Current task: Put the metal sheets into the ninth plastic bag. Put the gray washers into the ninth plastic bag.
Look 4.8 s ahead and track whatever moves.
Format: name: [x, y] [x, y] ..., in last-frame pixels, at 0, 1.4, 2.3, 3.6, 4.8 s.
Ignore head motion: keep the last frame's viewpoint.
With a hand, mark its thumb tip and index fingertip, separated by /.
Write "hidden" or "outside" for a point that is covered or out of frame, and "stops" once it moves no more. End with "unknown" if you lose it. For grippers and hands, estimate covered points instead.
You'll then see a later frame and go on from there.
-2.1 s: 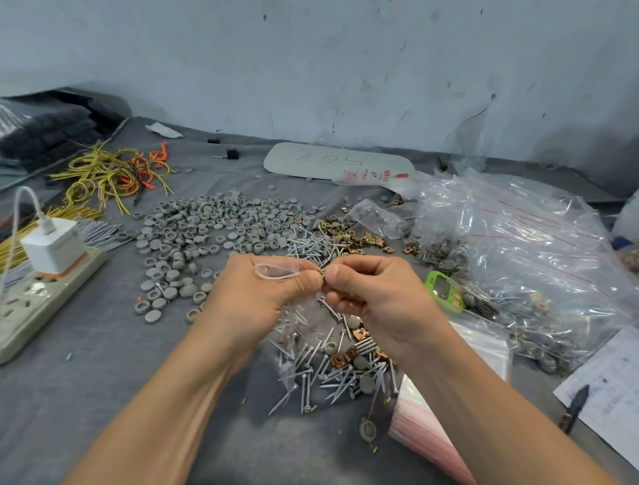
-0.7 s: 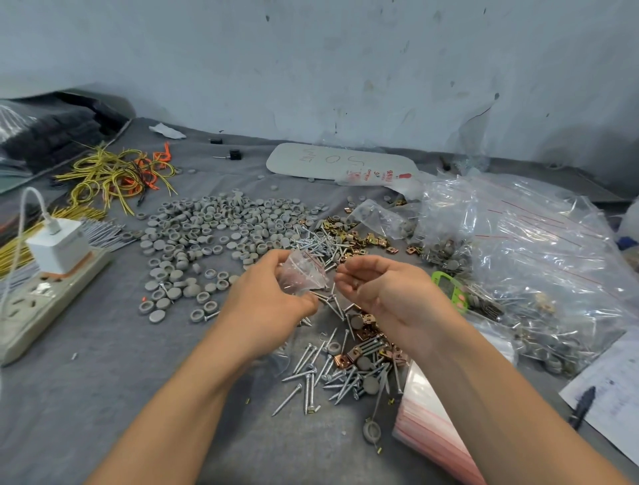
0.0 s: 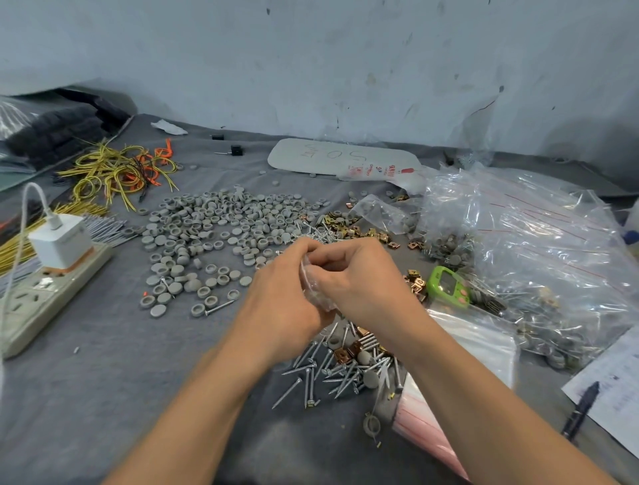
small clear zip bag: [316, 286] [263, 260] [292, 269] [297, 273] [309, 270]
left hand: [329, 310]/[335, 265] [280, 280]/[252, 236] [301, 295]/[299, 239] [302, 297]/[299, 240] [331, 284]/[318, 257]
right hand: [302, 271]/[293, 275] [320, 310]/[293, 302] [328, 310]/[330, 314] [316, 252]/[324, 257] [359, 292]/[351, 288]

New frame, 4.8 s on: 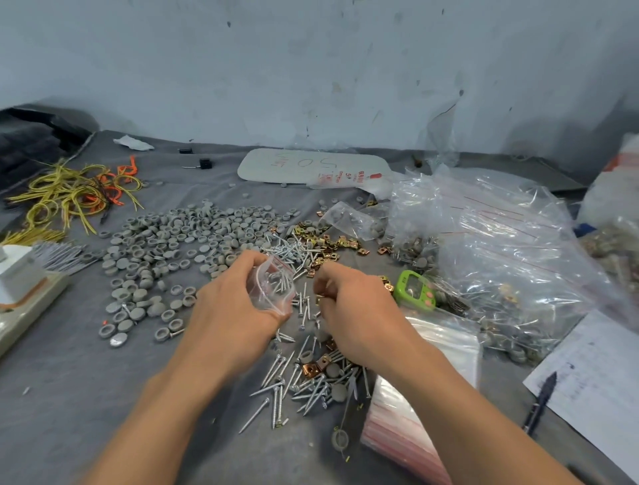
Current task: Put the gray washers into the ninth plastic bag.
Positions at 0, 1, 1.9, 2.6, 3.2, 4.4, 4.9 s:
small clear zip bag: [273, 287] [303, 284] [296, 288] [281, 280] [284, 284] [307, 293] [277, 273]
few brass metal sheets: hidden [327, 289] [322, 289] [330, 302] hidden hidden hidden
left hand: [296, 299]/[281, 273] [327, 286]/[338, 285] [327, 284]/[307, 300] [307, 279]/[303, 285] [310, 289]/[315, 275] [331, 316]/[318, 271] [318, 315]/[260, 206]
right hand: [327, 304]/[318, 300] [321, 295]/[318, 293] [318, 296]/[321, 285] [307, 294]/[304, 282] [307, 282]/[309, 290] [305, 286]/[291, 265] [307, 275]/[304, 261]

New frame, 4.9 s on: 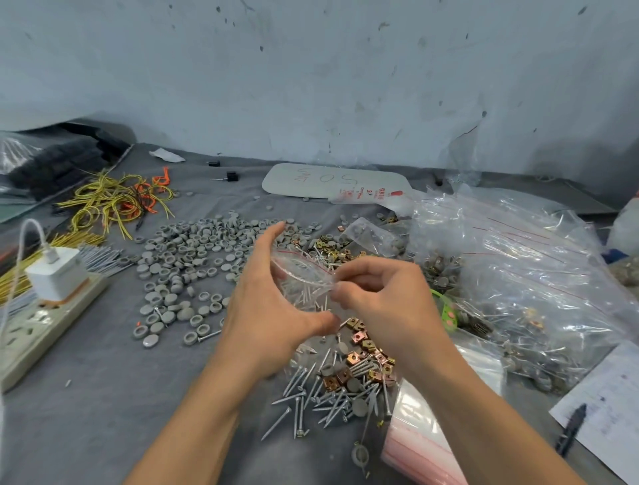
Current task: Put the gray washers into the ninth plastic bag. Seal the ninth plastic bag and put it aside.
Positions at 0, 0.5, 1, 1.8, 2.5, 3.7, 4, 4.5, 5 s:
small clear zip bag: [304, 285] [295, 305] [301, 305] [304, 311] [303, 317] [305, 322] [305, 324] [304, 321] [306, 313]
left hand: [342, 328]/[290, 221] [304, 292]/[287, 259] [270, 269]/[272, 266] [290, 275]/[288, 272] [311, 289]/[307, 281] [321, 295]/[315, 281] [317, 293]/[313, 280] [313, 289]/[313, 280] [295, 275]/[295, 274]
right hand: [332, 288]/[329, 275] [322, 283]/[321, 283] [334, 273]/[336, 274] [335, 284]/[337, 279] [316, 287]/[320, 290] [318, 291]/[319, 289] [318, 292]/[321, 295] [316, 291]/[323, 294] [328, 284]/[336, 292]

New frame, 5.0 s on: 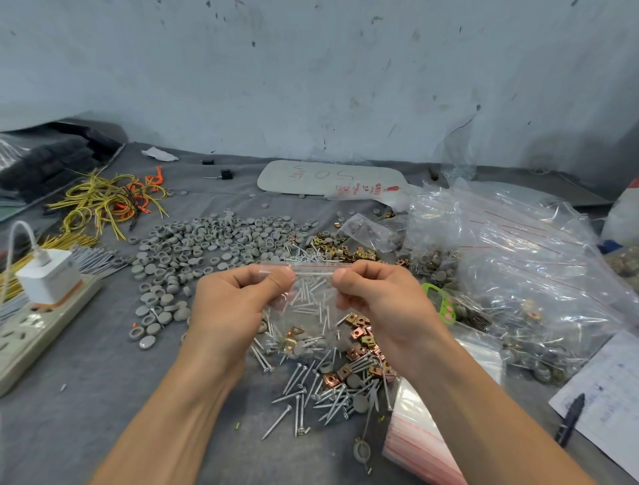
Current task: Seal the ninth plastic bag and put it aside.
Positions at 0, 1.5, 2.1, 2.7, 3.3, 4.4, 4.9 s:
small clear zip bag: [305, 310] [331, 258] [331, 258] [311, 265] [331, 261] [331, 259] [323, 262]
left hand: [293, 272]/[292, 271] [315, 305]/[314, 287] [305, 291]/[315, 282] [302, 310]/[299, 278] [289, 284]/[306, 276] [291, 330]/[298, 285] [299, 320]/[308, 283]
right hand: [326, 281]/[335, 288] [309, 319]/[312, 320] [325, 290]/[327, 283] [306, 313]/[303, 297] [322, 290]/[315, 288] [329, 303]/[311, 277] [323, 299]/[312, 275]

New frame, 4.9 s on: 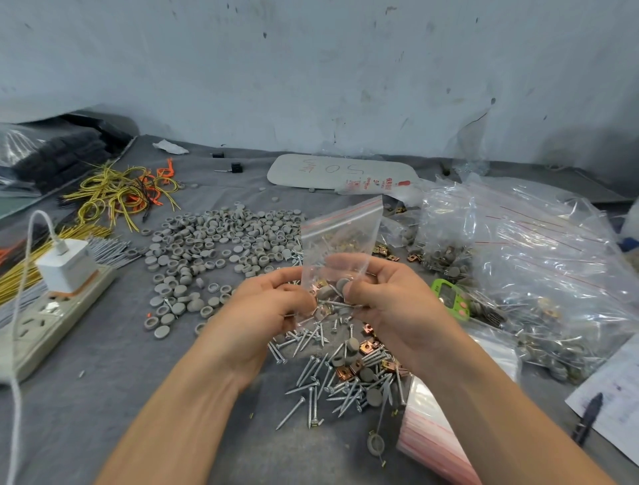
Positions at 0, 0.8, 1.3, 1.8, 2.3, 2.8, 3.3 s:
small clear zip bag: [337, 255] [324, 260] [305, 258] [319, 249] [310, 262] [357, 260] [554, 317]
left hand: [313, 312]/[322, 276] [311, 289]/[315, 271] [316, 328]/[320, 270] [328, 307]/[319, 274] [322, 304]/[319, 277] [346, 288]/[336, 272] [545, 325]/[521, 315]
right hand: [337, 292]/[326, 267] [337, 314]/[321, 269] [334, 293]/[333, 264] [335, 281]/[330, 282] [337, 282]/[340, 281] [356, 287]/[342, 283] [542, 332]/[538, 320]

